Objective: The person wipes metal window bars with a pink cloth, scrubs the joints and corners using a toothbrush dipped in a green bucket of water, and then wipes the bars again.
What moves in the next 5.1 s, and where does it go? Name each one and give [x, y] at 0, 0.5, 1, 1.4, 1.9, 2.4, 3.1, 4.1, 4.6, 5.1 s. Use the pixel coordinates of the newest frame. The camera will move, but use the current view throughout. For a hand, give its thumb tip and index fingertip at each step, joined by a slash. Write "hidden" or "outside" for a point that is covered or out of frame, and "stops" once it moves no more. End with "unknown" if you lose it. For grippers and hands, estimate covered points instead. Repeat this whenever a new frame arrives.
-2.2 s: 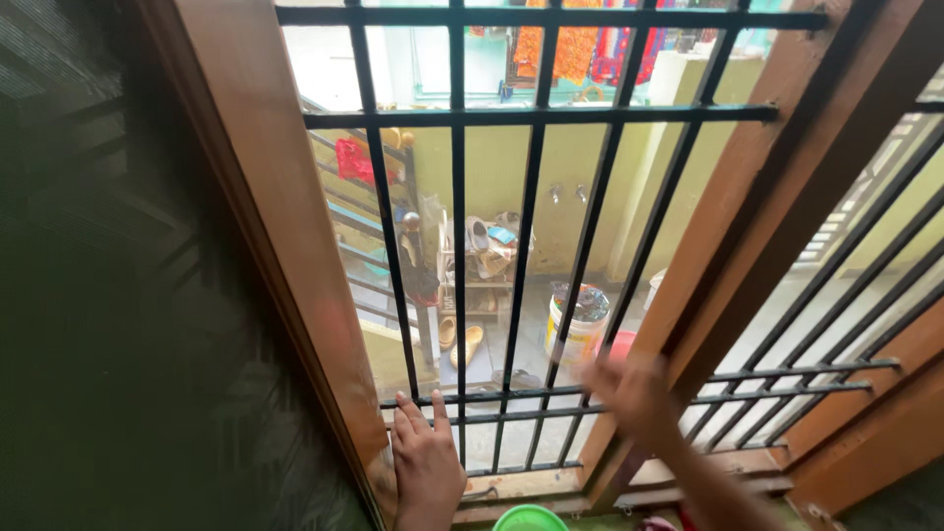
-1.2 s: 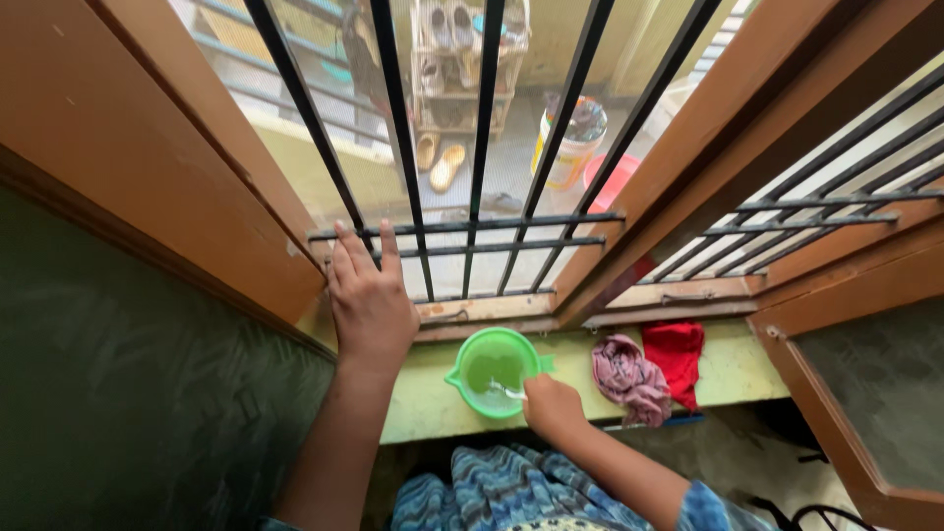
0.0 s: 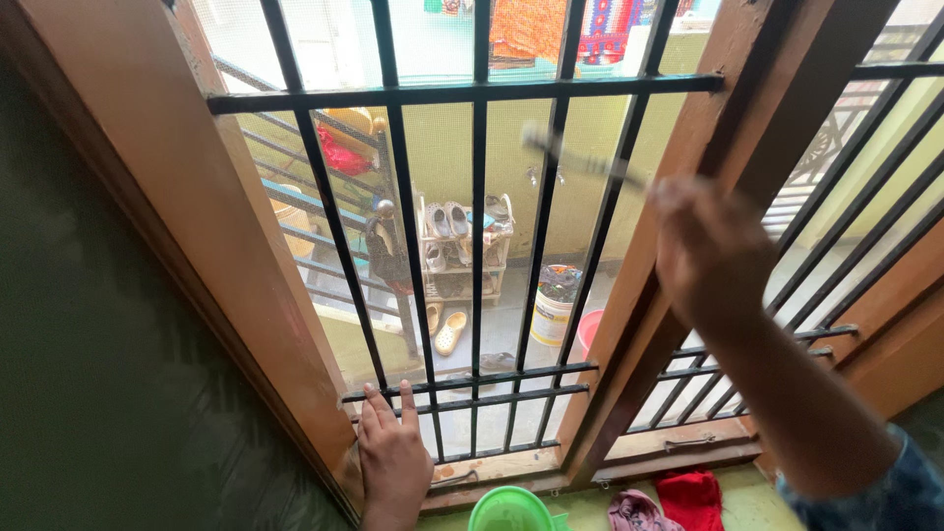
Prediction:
toothbrush: [593, 164] [549, 369] [596, 193] [572, 373] [632, 178] [566, 362] [569, 392] [565, 529] [634, 275] [606, 338]
right hand: [660, 193]/[662, 187] [599, 393]/[583, 377] [647, 232]/[646, 226] [600, 405]/[598, 388] [660, 194]/[665, 204] [586, 375]/[589, 370] [588, 417]/[592, 406] outside [679, 308]/[671, 293] [650, 375]/[635, 350]

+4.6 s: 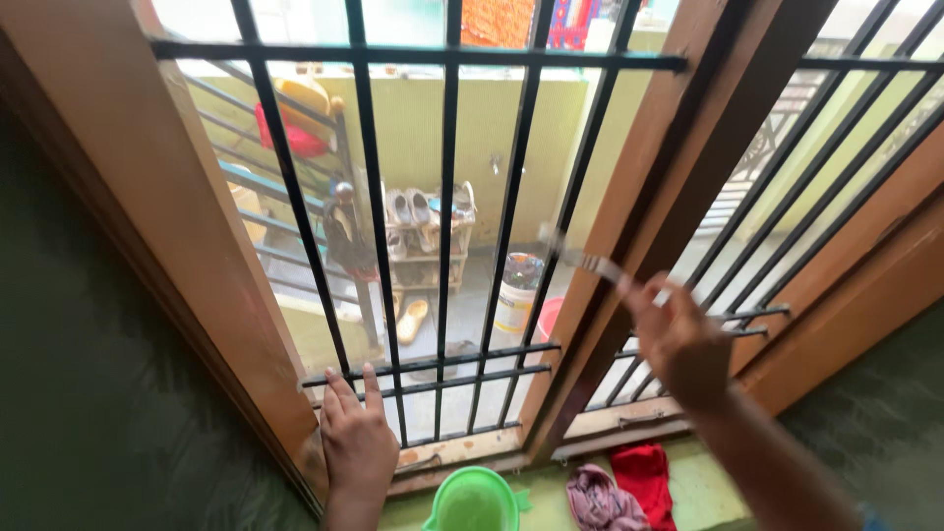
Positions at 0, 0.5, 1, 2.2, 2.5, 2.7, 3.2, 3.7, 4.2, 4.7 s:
toothbrush: [593, 264] [567, 327] [638, 122] [650, 143] [569, 369] [608, 247] [563, 364] [499, 529] [487, 492] [366, 393]
small green plastic bucket: [475, 503] [475, 503] [475, 503] [475, 503] [475, 503] [475, 503] [475, 503] [475, 503] [463, 520] [448, 517]
left hand: [370, 417]/[364, 365] [369, 421]/[364, 367] [370, 423]/[365, 365] [372, 421]/[365, 364] [379, 422]/[367, 364] [379, 425]/[368, 367] [381, 431]/[365, 371] outside/[429, 487] outside/[434, 529] outside/[428, 530]
right hand: [635, 294]/[627, 280] [608, 361]/[595, 337] [677, 173]/[687, 159] [704, 175]/[688, 184] [595, 383]/[591, 376] [654, 281]/[641, 273] [591, 394]/[582, 390] outside [516, 517]/[508, 499] [410, 419]/[391, 401]

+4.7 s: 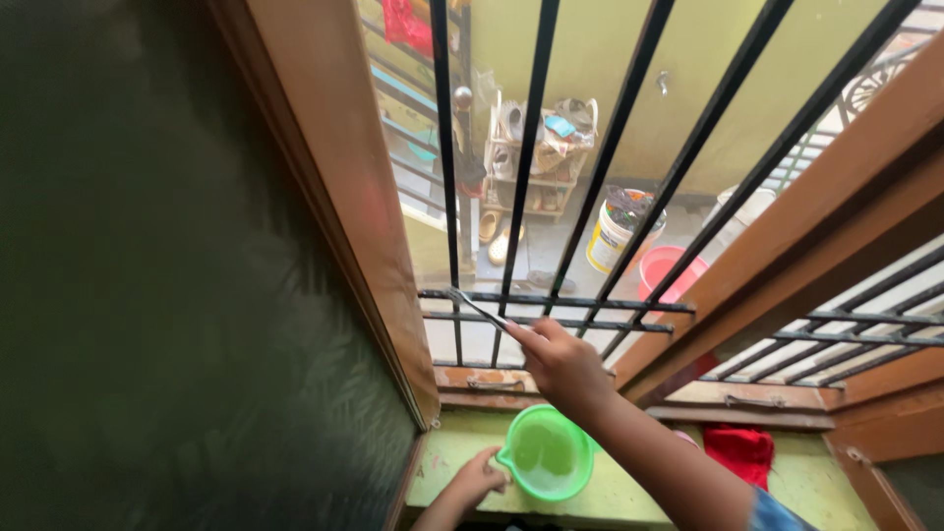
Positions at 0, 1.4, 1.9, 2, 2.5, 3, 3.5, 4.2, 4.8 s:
toothbrush: [484, 313] [567, 313] [604, 327] [649, 342] [702, 348] [706, 338] [468, 308] [506, 322] [585, 327]
small green plastic bucket: [547, 453] [564, 451] [569, 459] [569, 455] [562, 455] [553, 450] [538, 457] stops
left hand: [511, 479]/[505, 449] [491, 467]/[507, 421] [504, 465]/[511, 424] [509, 460]/[511, 424] [495, 446]/[495, 436] [489, 448]/[490, 439] [490, 455]/[490, 451] [489, 455]/[491, 448] [483, 449]/[485, 441]
right hand: [526, 349]/[509, 327] [597, 362]/[584, 332] [633, 381]/[625, 351] [670, 389]/[665, 363] [719, 403]/[722, 370] [711, 398]/[717, 367] [507, 329]/[495, 317] [547, 343]/[536, 334] [623, 350]/[613, 340]

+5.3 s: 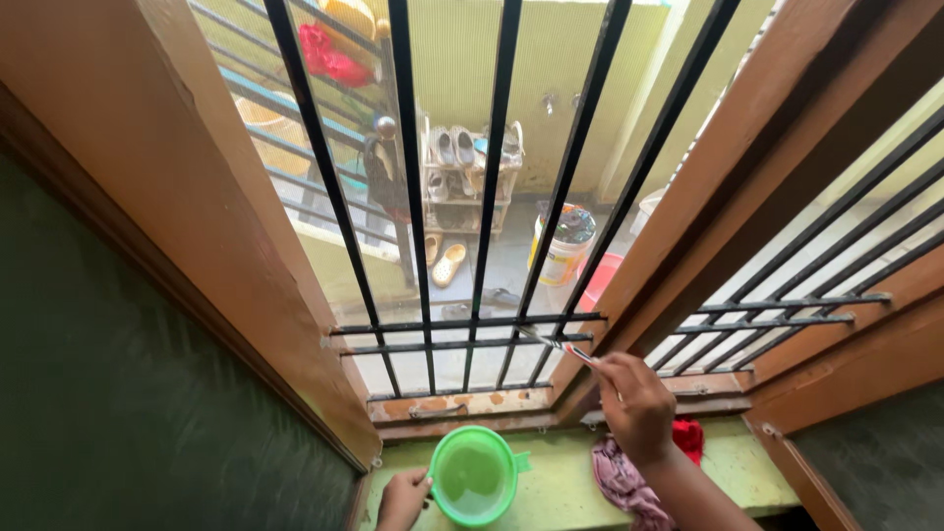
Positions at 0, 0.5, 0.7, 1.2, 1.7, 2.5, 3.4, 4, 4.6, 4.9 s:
toothbrush: [563, 347] [596, 344] [598, 340] [622, 360] [586, 365] [585, 361] [577, 363] [546, 365] [537, 373] [540, 361]
right hand: [589, 364]/[588, 357] [622, 367]/[627, 360] [617, 363]/[621, 355] [640, 396]/[644, 379] [604, 391]/[594, 385] [604, 409]/[607, 376] [583, 420]/[587, 387] [560, 389]/[542, 363] [564, 417]/[558, 376] [572, 404]/[548, 364]

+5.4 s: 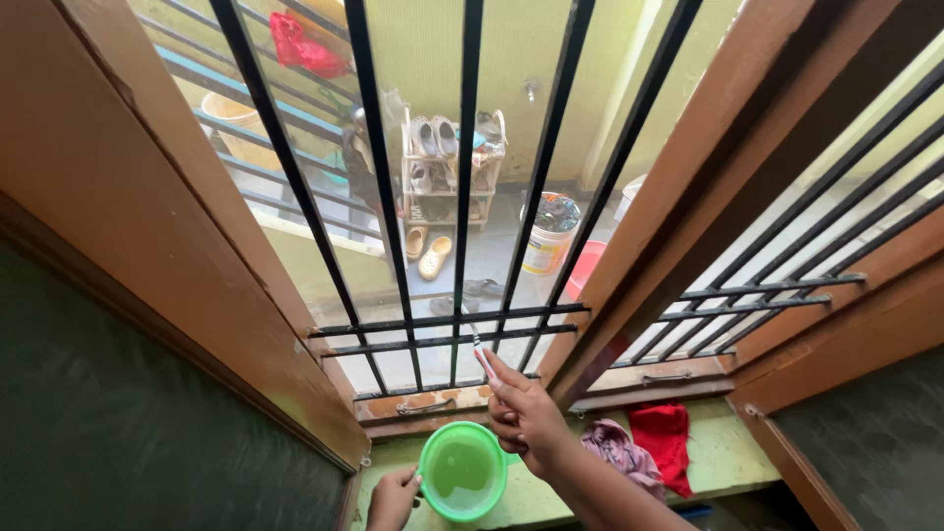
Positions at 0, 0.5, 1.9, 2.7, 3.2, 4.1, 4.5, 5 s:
toothbrush: [479, 348] [477, 368] [403, 382] [379, 378] [363, 352] [372, 360] [395, 366] [468, 357]
right hand: [495, 390]/[482, 360] [482, 412]/[477, 373] [439, 432]/[427, 386] [378, 411]/[376, 375] [406, 402]/[387, 363] [407, 402]/[390, 360] [431, 400]/[412, 363] [497, 402]/[488, 361]

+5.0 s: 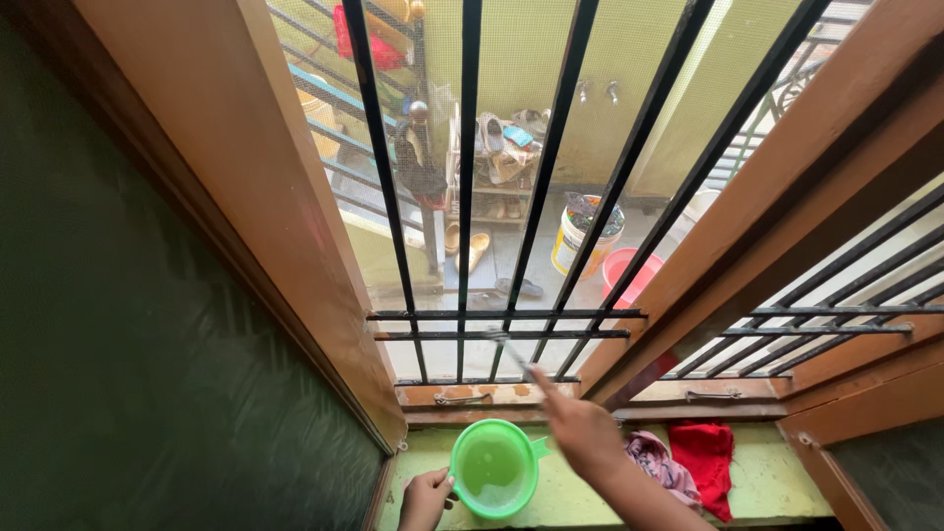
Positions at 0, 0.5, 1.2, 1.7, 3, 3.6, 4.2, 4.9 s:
toothbrush: [516, 355] [570, 367] [622, 373] [529, 495] hidden hidden hidden hidden
pink cloth: [661, 468] [661, 468] [661, 468] [661, 468] [615, 326] outside outside outside
left hand: [454, 476]/[459, 465] [454, 472]/[458, 459] [462, 473]/[465, 461] [460, 477]/[460, 465] [556, 373]/[538, 348] outside outside outside
right hand: [543, 404]/[535, 362] [592, 421]/[589, 375] [622, 431]/[633, 395] [569, 493]/[569, 465] [890, 311]/[844, 289] outside outside outside

